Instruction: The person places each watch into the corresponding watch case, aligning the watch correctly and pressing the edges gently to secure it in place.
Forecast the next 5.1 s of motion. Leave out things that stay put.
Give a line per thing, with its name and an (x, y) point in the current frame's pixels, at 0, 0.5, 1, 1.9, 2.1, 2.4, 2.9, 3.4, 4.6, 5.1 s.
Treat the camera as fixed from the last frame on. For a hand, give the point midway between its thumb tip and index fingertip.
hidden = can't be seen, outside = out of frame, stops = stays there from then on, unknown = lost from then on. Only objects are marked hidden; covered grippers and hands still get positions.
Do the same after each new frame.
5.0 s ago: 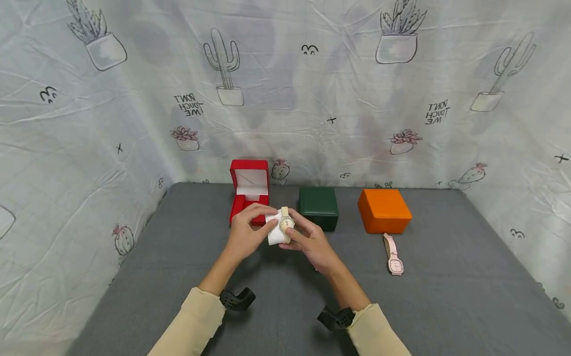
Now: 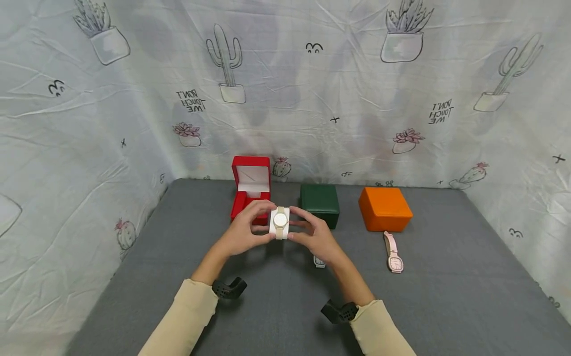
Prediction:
beige watch: (280, 221) (269, 212) (259, 204) (252, 200) (251, 201) (252, 203) stops
white watch cushion: (279, 223) (268, 215) (258, 207) (251, 203) (250, 204) (251, 205) stops
left hand: (273, 223) (262, 213) (252, 205) (245, 200) (245, 201) (246, 203) (247, 206) (247, 205) (233, 172) (240, 158)
right hand: (285, 222) (272, 215) (263, 213) (255, 210) (253, 210) (254, 211) (252, 214) (251, 218) (259, 205) (259, 206)

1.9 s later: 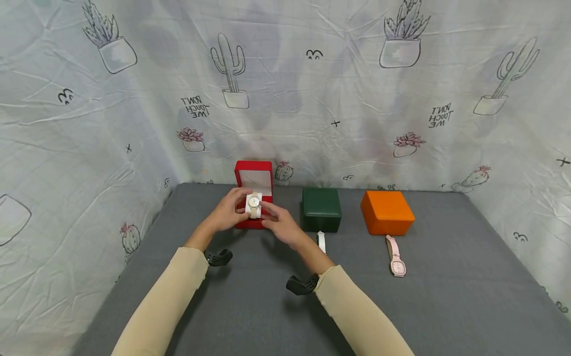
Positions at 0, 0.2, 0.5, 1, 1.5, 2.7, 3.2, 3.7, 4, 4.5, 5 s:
left hand: (248, 204) (248, 204) (249, 206) (249, 209) (250, 208) (236, 175) (243, 162) (245, 169) (245, 176) (244, 193) (244, 204)

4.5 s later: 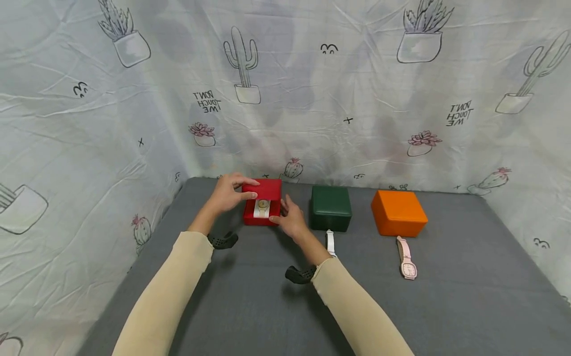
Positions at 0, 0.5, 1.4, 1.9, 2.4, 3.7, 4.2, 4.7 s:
left hand: (254, 190) (253, 201) (271, 201) (294, 197) (315, 201) (329, 212) (329, 209) (331, 207)
right hand: (276, 206) (273, 206) (281, 191) (312, 185) (333, 195) (340, 207) stops

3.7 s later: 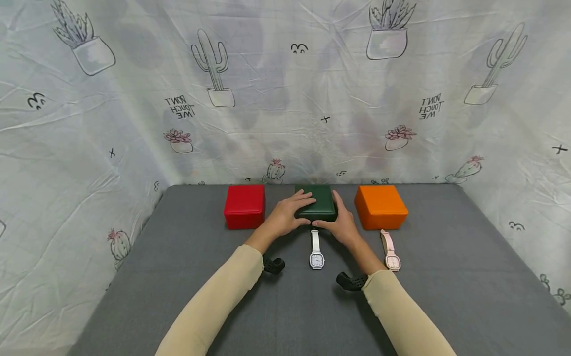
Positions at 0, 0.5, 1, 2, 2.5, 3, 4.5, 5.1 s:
left hand: (311, 212) (311, 209) (312, 206) (308, 180) (304, 176) (306, 180) (313, 207) (317, 210)

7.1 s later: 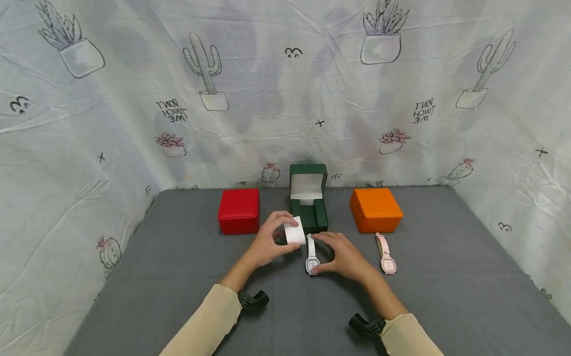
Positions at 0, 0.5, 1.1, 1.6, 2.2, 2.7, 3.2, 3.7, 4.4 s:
white watch cushion: (294, 230) (295, 231) (296, 232) (297, 233) (301, 235) (304, 234) (303, 234) (305, 234) (309, 238)
white watch: (312, 264) (313, 264) (314, 264) (314, 257) (318, 241) (323, 233) stops
left hand: (295, 236) (296, 237) (296, 238) (297, 238) (302, 241) (304, 241) (305, 241) (307, 242) (310, 247)
right hand: (309, 255) (305, 258) (307, 261) (307, 254) (311, 240) (315, 232) stops

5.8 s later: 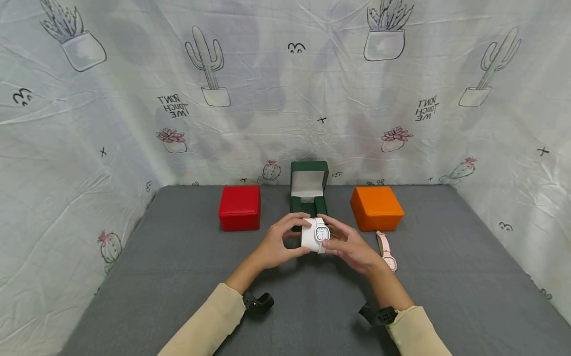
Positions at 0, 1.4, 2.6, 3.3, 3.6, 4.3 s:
white watch cushion: (312, 234) (313, 236) (309, 208) stops
white watch: (322, 234) (317, 234) (313, 204) (313, 205) (313, 206) (309, 208)
left hand: (307, 240) (312, 237) (308, 206) stops
right hand: (318, 229) (315, 229) (315, 207) (315, 206) (316, 206) (310, 209)

